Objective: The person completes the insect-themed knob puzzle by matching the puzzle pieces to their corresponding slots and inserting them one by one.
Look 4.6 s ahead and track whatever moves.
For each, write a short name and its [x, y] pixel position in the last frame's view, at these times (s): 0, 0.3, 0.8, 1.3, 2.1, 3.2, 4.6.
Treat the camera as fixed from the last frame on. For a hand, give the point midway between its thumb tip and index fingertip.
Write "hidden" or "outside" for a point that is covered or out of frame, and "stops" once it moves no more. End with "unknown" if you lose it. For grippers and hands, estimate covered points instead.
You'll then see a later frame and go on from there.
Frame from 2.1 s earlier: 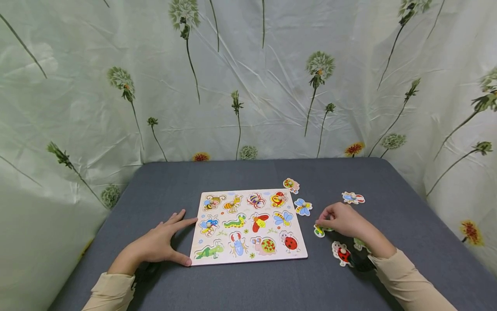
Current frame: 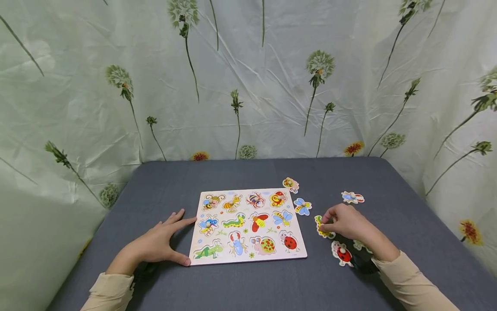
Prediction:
green caterpillar puzzle piece: [324, 227] [324, 227] [317, 222] [298, 215] [267, 214] [235, 222] [230, 224]
right hand: [320, 231] [322, 232] [318, 226] [300, 218] [269, 217] [238, 221] [232, 226]

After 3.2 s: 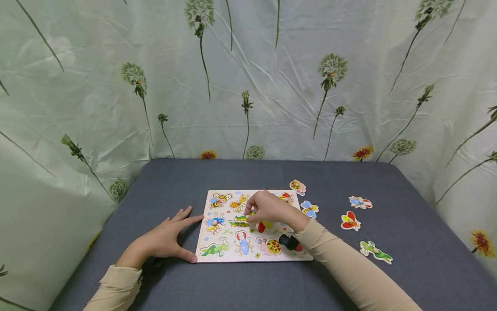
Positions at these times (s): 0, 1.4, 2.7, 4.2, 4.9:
right hand: [245, 221] [239, 225] [245, 222] [325, 220] [345, 223]

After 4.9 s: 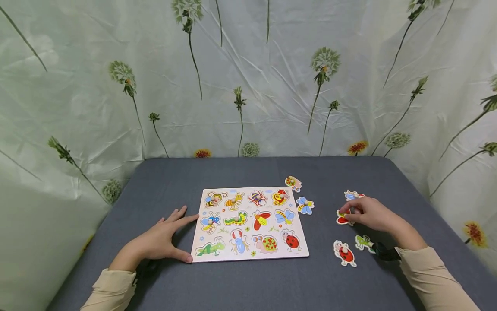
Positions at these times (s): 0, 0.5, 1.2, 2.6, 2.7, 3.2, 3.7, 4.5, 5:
red-winged firefly puzzle piece: [344, 217] [344, 216] [343, 217] [344, 218] [342, 218] [335, 215] [324, 212] [308, 210] [299, 209]
right hand: [341, 219] [343, 219] [343, 220] [343, 219] [342, 218] [335, 215] [326, 213] [309, 210] [298, 209]

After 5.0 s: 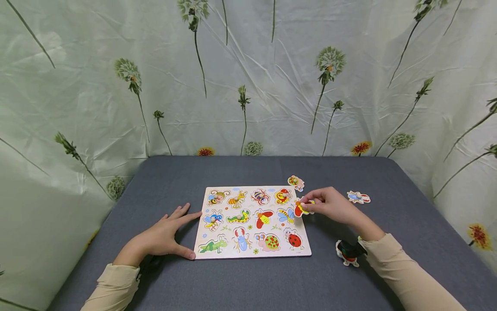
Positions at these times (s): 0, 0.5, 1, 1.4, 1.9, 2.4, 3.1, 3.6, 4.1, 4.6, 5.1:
red-winged firefly puzzle piece: [302, 208] [290, 208] [280, 211] [271, 214] [265, 216] stops
right hand: [300, 208] [290, 207] [277, 211] [269, 214] [264, 214] [260, 218] [261, 219] [260, 219] [262, 218] [275, 205] [292, 199]

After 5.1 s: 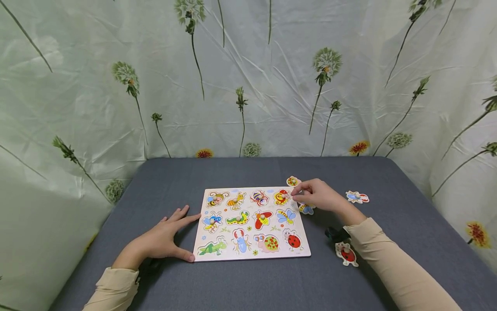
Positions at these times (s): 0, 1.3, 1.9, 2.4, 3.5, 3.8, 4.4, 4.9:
blue-winged striped insect puzzle piece: [306, 208] [306, 206] [306, 205] [310, 204] [308, 204] [303, 207] [294, 215] [289, 217]
right hand: [291, 199] [305, 205] [307, 204] [311, 204] [310, 205] [305, 207] [296, 215] [289, 218]

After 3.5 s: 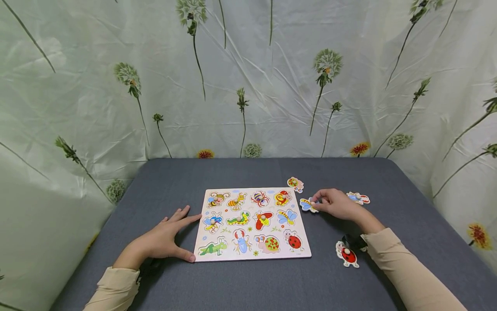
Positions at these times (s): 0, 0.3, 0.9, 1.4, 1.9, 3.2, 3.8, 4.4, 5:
blue-winged striped insect puzzle piece: [309, 205] [304, 207] [294, 215] [289, 218] stops
right hand: [311, 205] [305, 208] [296, 215] [290, 219] [287, 220] [289, 219] [316, 220] [352, 232] [369, 245]

